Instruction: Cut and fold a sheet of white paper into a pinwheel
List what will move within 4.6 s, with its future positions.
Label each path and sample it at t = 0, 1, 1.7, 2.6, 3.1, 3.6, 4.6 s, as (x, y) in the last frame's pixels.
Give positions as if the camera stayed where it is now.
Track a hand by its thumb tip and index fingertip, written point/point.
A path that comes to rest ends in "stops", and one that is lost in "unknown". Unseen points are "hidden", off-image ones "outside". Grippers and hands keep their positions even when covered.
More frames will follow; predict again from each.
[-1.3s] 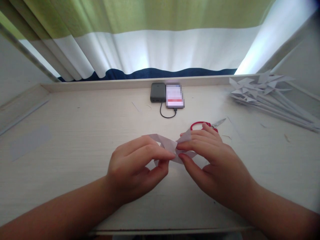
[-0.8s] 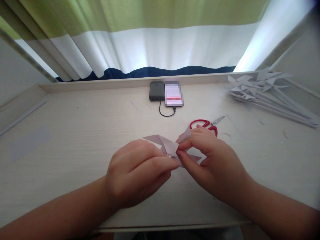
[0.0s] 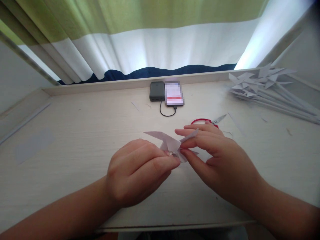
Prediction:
left hand: (171, 165)/(179, 165) (161, 156)/(173, 160) (166, 156)/(174, 159) (165, 157)/(178, 148) (166, 157)/(179, 147) (164, 156)/(172, 149) (163, 158)/(170, 159)
right hand: (186, 149)/(182, 152) (189, 148)/(183, 151) (185, 151)/(176, 150) (187, 152)/(178, 151) (183, 155)/(180, 149) (185, 155)/(183, 139) (183, 151)/(182, 144)

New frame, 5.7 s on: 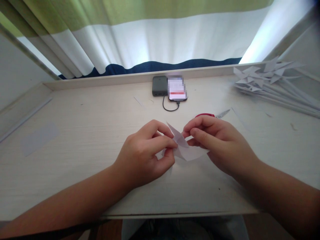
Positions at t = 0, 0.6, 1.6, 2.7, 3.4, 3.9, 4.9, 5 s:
white paper pinwheel: (181, 147) (178, 139) (175, 142) (174, 139) (177, 141) (177, 142) stops
left hand: (169, 148)/(178, 149) (166, 142)/(174, 140) (174, 140)/(174, 138) (174, 139)/(172, 133) (169, 143)/(174, 146) (168, 145)/(175, 149) (172, 147)/(172, 155) (170, 147)/(170, 153)
right hand: (188, 132)/(185, 132) (189, 137)/(187, 134) (188, 146)/(174, 137) (184, 148)/(178, 135) (188, 142)/(172, 133) (181, 147)/(174, 133) (180, 143)/(176, 141) (182, 141)/(177, 138)

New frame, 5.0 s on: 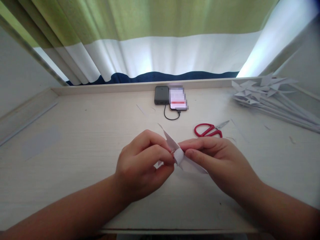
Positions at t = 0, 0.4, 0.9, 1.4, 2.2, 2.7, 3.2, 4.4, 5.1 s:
white paper pinwheel: (178, 155) (181, 157) (181, 159) (186, 159) (178, 144) (178, 148) (178, 151) (181, 183) (182, 181)
left hand: (171, 158)/(171, 164) (170, 156)/(168, 159) (171, 158)/(169, 159) (179, 159)/(180, 154) (178, 151)/(159, 124) (181, 156)/(177, 142) (180, 152)/(177, 147) (180, 178)/(169, 182) (181, 174)/(174, 179)
right hand: (183, 152)/(178, 149) (186, 151)/(185, 146) (189, 156)/(185, 155) (185, 158)/(181, 159) (186, 148)/(177, 140) (181, 147)/(178, 153) (182, 148)/(185, 160) (184, 174)/(194, 182) (182, 166)/(200, 173)

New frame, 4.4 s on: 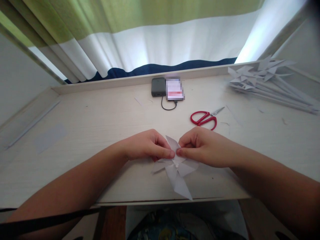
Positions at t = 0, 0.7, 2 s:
left hand: (175, 158)/(166, 162) (176, 154)/(170, 160) (175, 151)/(174, 152)
right hand: (179, 155)/(188, 161) (177, 149)/(193, 153) (177, 146)/(191, 152)

